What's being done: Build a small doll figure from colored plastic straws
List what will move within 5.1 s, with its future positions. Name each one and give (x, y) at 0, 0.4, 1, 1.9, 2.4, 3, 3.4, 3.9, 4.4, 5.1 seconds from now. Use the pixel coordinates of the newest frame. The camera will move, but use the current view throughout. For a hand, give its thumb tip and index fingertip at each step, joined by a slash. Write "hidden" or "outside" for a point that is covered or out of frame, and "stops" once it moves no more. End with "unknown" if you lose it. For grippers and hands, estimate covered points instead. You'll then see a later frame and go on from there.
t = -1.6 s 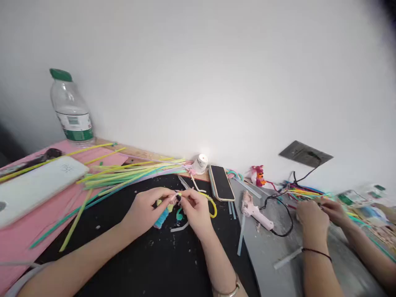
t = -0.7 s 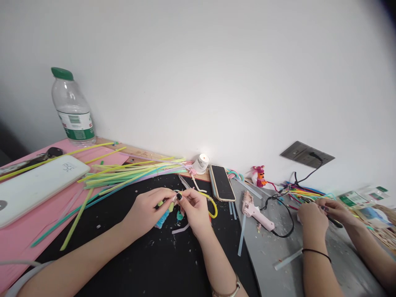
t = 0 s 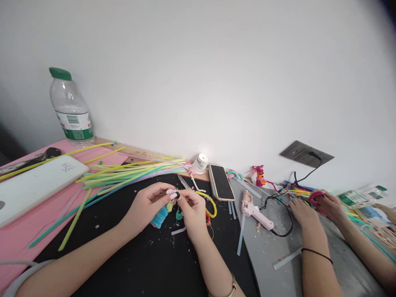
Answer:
pale pink fuzzy stem: (179, 231) (179, 231) (199, 213) (190, 195) (192, 198) (189, 187) (193, 190) (196, 187) (194, 185) (195, 183)
small coiled pink doll piece: (172, 194) (166, 185) (164, 184) (171, 194) (177, 206) (174, 198) (178, 208) (174, 200) stops
left hand: (176, 194)/(175, 191) (168, 184)/(169, 186) (167, 183)/(167, 190) (174, 192)/(178, 199) (178, 203)/(181, 211) (174, 196)/(177, 202) (179, 205)/(182, 214) (177, 198)/(178, 205) (178, 198)/(176, 207) (179, 198)/(180, 202)
right hand: (176, 194)/(174, 196) (208, 182)/(200, 183) (200, 191)/(200, 191) (199, 185)/(202, 178) (199, 185)/(202, 179) (198, 184)/(203, 186) unknown

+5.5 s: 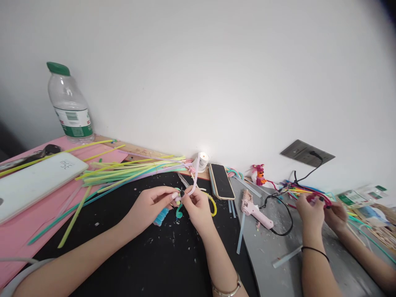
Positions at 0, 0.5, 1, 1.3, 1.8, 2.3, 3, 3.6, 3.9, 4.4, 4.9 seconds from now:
pale pink fuzzy stem: (195, 181) (195, 181) (195, 182) (197, 183) (196, 184) (196, 184) (193, 182) (190, 181) (190, 181) (187, 179) (186, 178)

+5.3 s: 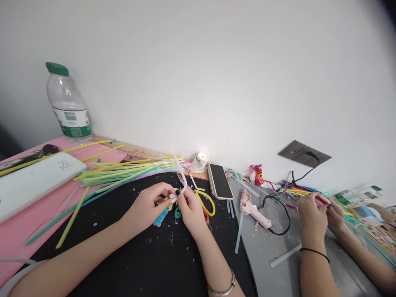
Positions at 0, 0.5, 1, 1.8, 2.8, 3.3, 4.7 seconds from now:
pale pink fuzzy stem: (184, 177) (175, 175) (158, 184) (177, 188) (171, 193) (172, 192) (168, 195)
small coiled pink doll piece: (173, 198) (173, 199) (173, 200) (172, 205) (166, 191) (166, 192) (163, 187)
left hand: (175, 197)/(175, 197) (174, 200)/(173, 197) (170, 200)/(171, 203) (175, 203)/(173, 209) (173, 189)/(168, 194) (173, 190)/(169, 195) (169, 185)/(167, 193)
right hand: (178, 193)/(177, 202) (179, 195)/(179, 205) (176, 200)/(176, 209) (184, 192)/(184, 188) (175, 199)/(169, 204) (177, 196)/(167, 199) (167, 202)/(155, 206)

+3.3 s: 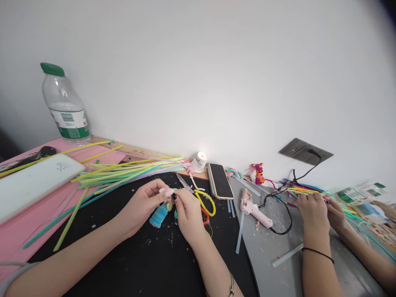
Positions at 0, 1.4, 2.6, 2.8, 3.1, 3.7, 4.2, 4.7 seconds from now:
pale pink fuzzy stem: (171, 193) (167, 195) (174, 188) (182, 182) (181, 181) (185, 178) (182, 183) (181, 181)
small coiled pink doll piece: (165, 192) (161, 188) (168, 193) (170, 196) (169, 195) (172, 196) stops
left hand: (172, 190)/(168, 195) (168, 186)/(166, 193) (175, 196)/(173, 198) (177, 196)/(173, 200) (177, 196)/(173, 200) (177, 197)/(178, 201) (177, 201)/(178, 201) (172, 198)/(177, 197)
right hand: (176, 197)/(166, 200) (165, 203)/(154, 208) (177, 198)/(177, 204) (178, 195)/(179, 199) (177, 194)/(179, 195) (183, 189)/(184, 191) (179, 192)/(183, 198) (180, 191)/(181, 195)

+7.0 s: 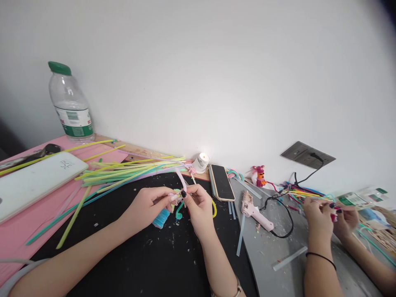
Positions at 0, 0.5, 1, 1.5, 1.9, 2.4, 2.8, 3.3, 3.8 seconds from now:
pale pink fuzzy stem: (182, 180) (179, 178) (170, 178) (175, 181) (175, 182) (180, 179) (181, 180) (182, 180) (176, 192)
small coiled pink doll piece: (174, 198) (175, 200) (174, 200) (178, 208) (179, 213) (179, 215) (180, 214) (178, 212) (170, 188)
left hand: (175, 195)/(178, 204) (177, 199)/(182, 202) (176, 198)/(177, 205) (175, 206)/(179, 214) (177, 211)/(179, 220) (180, 212)/(179, 224) (180, 214)/(180, 225) (182, 213)/(181, 223) (172, 187)/(172, 196)
right hand: (183, 192)/(184, 195) (184, 192)/(185, 195) (181, 195)/(182, 198) (183, 194)/(186, 197) (181, 198)/(183, 196) (179, 198)/(179, 197) (182, 197)/(178, 199) (183, 196)/(179, 199) (181, 197)/(176, 199)

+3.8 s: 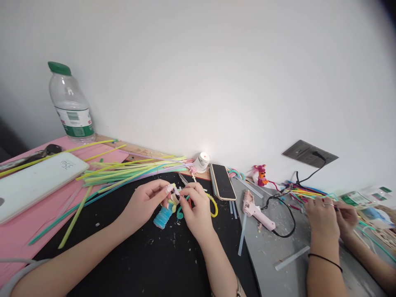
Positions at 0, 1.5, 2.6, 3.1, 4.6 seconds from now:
pale pink fuzzy stem: (177, 191) (172, 230) (193, 190) (194, 189) (195, 187)
small coiled pink doll piece: (171, 188) (171, 194) (177, 201) (177, 199) (179, 211)
left hand: (173, 187)/(172, 196) (176, 193)/(175, 200) (183, 200)/(183, 206) (181, 195)/(181, 196) (183, 209)/(178, 215)
right hand: (182, 197)/(176, 198) (176, 203)/(171, 197) (182, 195)/(187, 200) (182, 195)/(183, 198) (183, 193)/(187, 199)

